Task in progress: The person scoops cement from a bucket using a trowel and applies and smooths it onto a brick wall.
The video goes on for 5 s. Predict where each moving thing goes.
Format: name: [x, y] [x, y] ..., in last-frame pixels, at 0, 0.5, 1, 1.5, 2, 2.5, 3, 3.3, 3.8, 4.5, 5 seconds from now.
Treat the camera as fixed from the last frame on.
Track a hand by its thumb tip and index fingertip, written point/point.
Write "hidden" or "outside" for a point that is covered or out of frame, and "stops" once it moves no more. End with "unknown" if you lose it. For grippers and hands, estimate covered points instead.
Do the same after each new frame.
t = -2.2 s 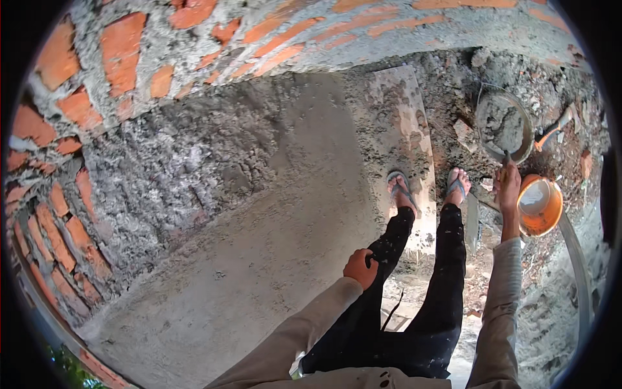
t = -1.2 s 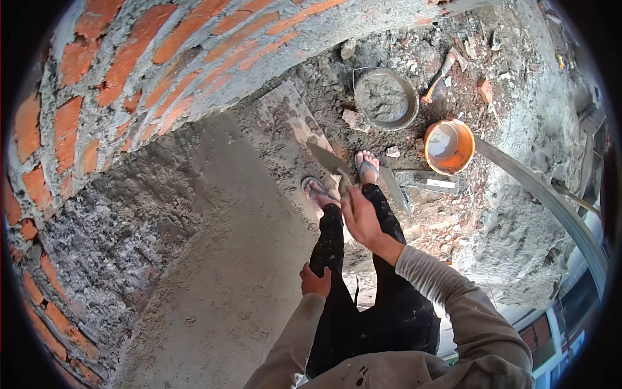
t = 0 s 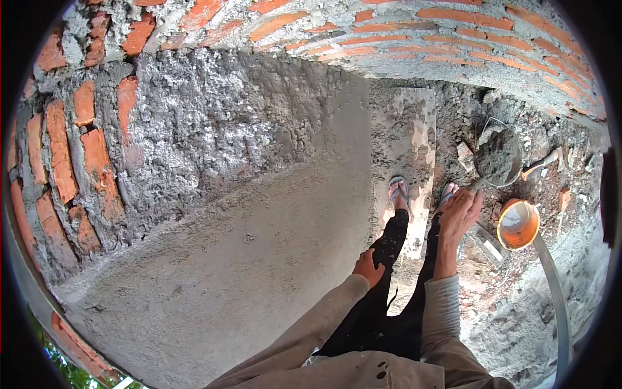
metal masonry trowel: [489, 170] [284, 230] [514, 166] [505, 171] [277, 166] [498, 174] [493, 171] [507, 168] [354, 169] [512, 170] [488, 159]
left hand: [382, 264]/[372, 248] [387, 267]/[378, 250] [383, 256]/[365, 240] [388, 254]/[370, 240] [388, 272]/[375, 252] [383, 264]/[359, 248] [377, 256]/[355, 242] [387, 259]/[365, 243] [389, 276]/[376, 255] [385, 269]/[362, 248] [378, 265]/[359, 245]
right hand: [470, 190]/[465, 186] [294, 276]/[304, 251] [506, 174]/[507, 179] [502, 184]/[492, 187] [291, 202]/[301, 189] [490, 194]/[494, 194] [496, 176]/[492, 182] [505, 185]/[497, 190] [320, 214]/[336, 196] [501, 185]/[504, 187] [493, 172]/[490, 179]

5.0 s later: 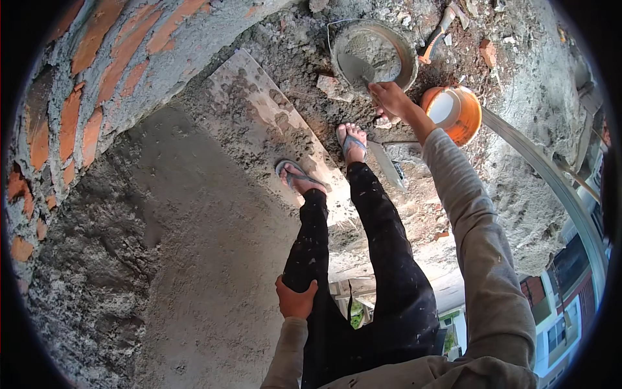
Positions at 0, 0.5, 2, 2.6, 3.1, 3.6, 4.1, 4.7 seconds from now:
metal masonry trowel: [360, 74] [362, 73] [391, 79] [375, 79] [218, 171] [254, 319] [391, 55] [371, 84]
left hand: [315, 282]/[284, 275] [313, 283]/[282, 277] [324, 283]/[289, 276] [307, 283]/[276, 276] [327, 286]/[292, 271] [323, 284]/[287, 279] [317, 285]/[285, 276] [324, 278]/[286, 270]
right hand: [377, 84]/[378, 94] [378, 77]/[381, 84] [393, 107]/[399, 108] [389, 92]/[383, 103] [214, 246]/[219, 214] [292, 339]/[285, 319] [379, 73]/[384, 67] [388, 120]/[364, 118]

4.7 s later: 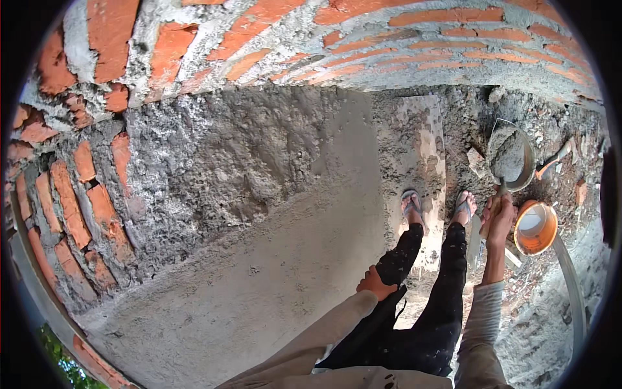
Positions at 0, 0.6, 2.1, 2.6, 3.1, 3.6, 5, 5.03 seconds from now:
metal masonry trowel: [506, 170] [279, 228] [266, 130] [438, 198] [491, 163] [517, 161] [233, 201] [239, 216]
right hand: [506, 194]/[494, 187] [283, 273]/[290, 251] [258, 187]/[268, 171] [434, 233]/[440, 224] [494, 180]/[494, 179] [513, 176]/[513, 179] [243, 237]/[254, 215] [241, 260]/[251, 237]

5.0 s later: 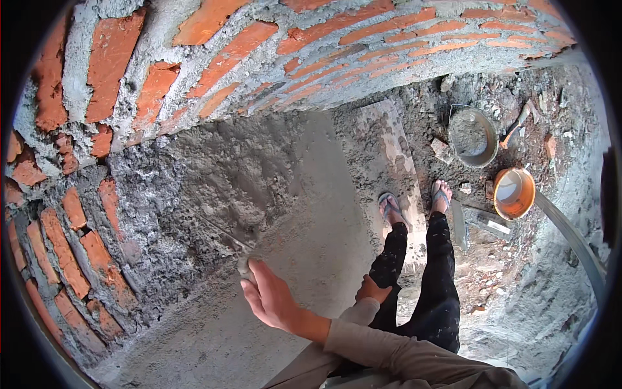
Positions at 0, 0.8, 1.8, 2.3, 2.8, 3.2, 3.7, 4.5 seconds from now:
metal masonry trowel: [233, 241] [335, 158] [319, 133] [390, 135] [345, 169] [307, 148] [302, 167] [275, 205]
left hand: [392, 287]/[366, 277] [396, 284]/[373, 273] [393, 282]/[372, 274] [394, 283]/[374, 272] [394, 281]/[374, 271] [396, 282]/[376, 271] [393, 284]/[375, 271] [380, 282]/[366, 270]
right hand: [244, 284]/[249, 260] [345, 170]/[346, 177] [323, 155]/[328, 143] [374, 168]/[383, 158] [354, 197]/[355, 190] [319, 160]/[320, 154] [316, 178]/[318, 177] [291, 220]/[291, 220]

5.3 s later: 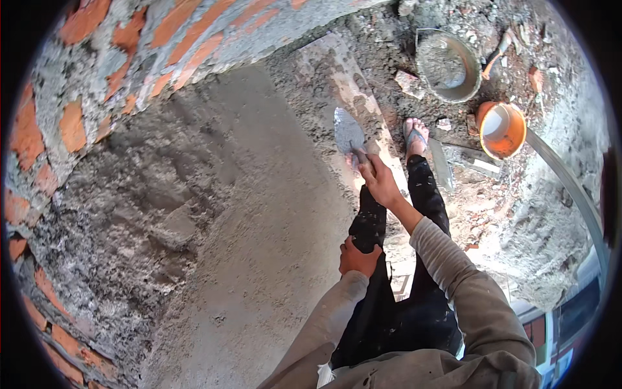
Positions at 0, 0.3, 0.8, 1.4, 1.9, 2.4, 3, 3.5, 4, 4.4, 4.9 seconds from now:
metal masonry trowel: [351, 139] [468, 76] [444, 81] [425, 117] [243, 274] [239, 207] [231, 222] [189, 290] [183, 261] [175, 225] [164, 244]
left hand: [377, 247]/[351, 238] [364, 247]/[339, 237] [358, 243]/[332, 234] [379, 253]/[352, 242] [383, 259]/[356, 247] [382, 262]/[355, 249] [379, 257]/[352, 245] [384, 259]/[357, 244] [383, 257]/[356, 244] [381, 264]/[355, 249] [383, 265]/[359, 247]
right hand: [363, 166]/[368, 158] [467, 95]/[472, 95] [443, 90]/[443, 98] [400, 155]/[405, 144] [278, 298]/[277, 279] [252, 221]/[257, 227] [245, 245]/[250, 248] [221, 300]/[221, 285] [206, 282]/[214, 271] [209, 238]/[212, 223] [189, 266]/[201, 259]

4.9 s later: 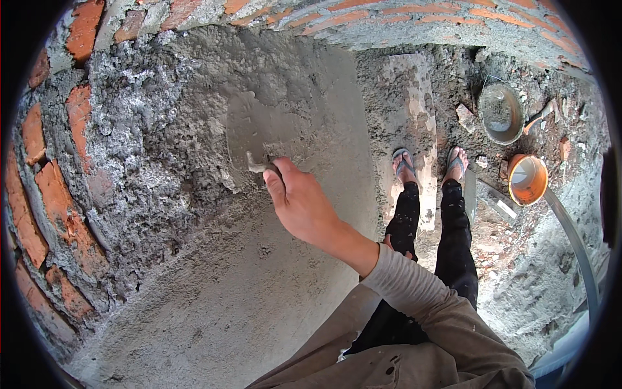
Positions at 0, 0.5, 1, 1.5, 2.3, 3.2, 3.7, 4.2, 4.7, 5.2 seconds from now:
metal masonry trowel: [251, 146] [304, 108] [276, 104] [258, 113] [258, 66] [280, 79] [325, 89] [386, 151] [509, 113] [503, 117]
left hand: [409, 261]/[392, 239] [403, 257]/[391, 236] [409, 255]/[393, 235] [402, 259]/[388, 238] [396, 262]/[381, 244] [404, 251]/[388, 232] [395, 253]/[381, 234] [399, 241]/[379, 227] [389, 229]/[375, 217] [393, 225]/[380, 213]
right hand: [271, 175]/[280, 177] [307, 122]/[303, 132] [306, 125]/[311, 118] [279, 130]/[281, 131] [267, 77]/[271, 87] [291, 94]/[295, 97] [324, 105]/[329, 107] [400, 174]/[399, 176] [507, 127]/[507, 130] [501, 128]/[500, 132]

